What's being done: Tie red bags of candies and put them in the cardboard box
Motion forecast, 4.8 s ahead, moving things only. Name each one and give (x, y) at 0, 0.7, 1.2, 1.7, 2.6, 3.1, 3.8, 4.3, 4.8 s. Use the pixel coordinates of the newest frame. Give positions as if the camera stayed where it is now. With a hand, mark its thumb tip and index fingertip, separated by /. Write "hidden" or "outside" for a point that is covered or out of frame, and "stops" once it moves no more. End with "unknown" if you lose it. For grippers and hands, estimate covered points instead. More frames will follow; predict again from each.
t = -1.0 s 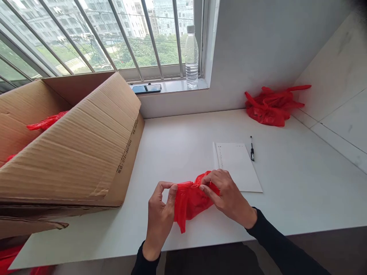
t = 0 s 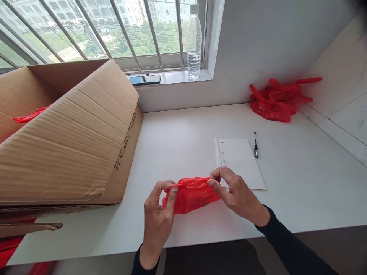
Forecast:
red plastic bag of candies: (193, 196) (200, 190) (200, 185) (183, 194) (195, 201) (186, 203) (194, 211) (197, 210) (198, 213)
left hand: (174, 187)/(176, 190) (176, 187)/(171, 176) (155, 183)/(158, 201) (137, 192)/(154, 184) (188, 204)/(177, 182) (147, 211)/(152, 207) (168, 225)/(168, 204) (180, 215)/(180, 209) (166, 215)/(171, 216)
right hand: (211, 181)/(213, 187) (223, 172)/(220, 169) (245, 178)/(260, 162) (212, 201)/(196, 203) (199, 223)/(187, 223) (209, 208)/(193, 202) (218, 216)/(203, 206) (216, 212)/(201, 200) (231, 210)/(217, 208)

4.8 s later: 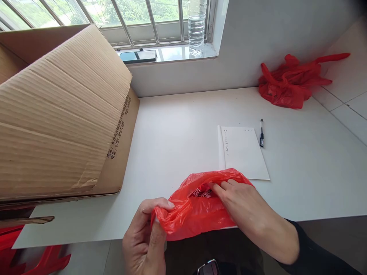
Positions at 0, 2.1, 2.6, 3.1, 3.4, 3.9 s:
red plastic bag of candies: (198, 205) hidden (187, 217) (195, 219) (208, 219) (203, 191)

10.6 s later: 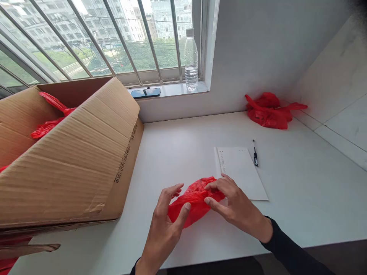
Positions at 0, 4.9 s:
red plastic bag of candies: (195, 202) (200, 236)
left hand: (188, 203)/(185, 190) (203, 238)/(211, 223)
right hand: (208, 200)/(207, 194) (214, 216)/(207, 216)

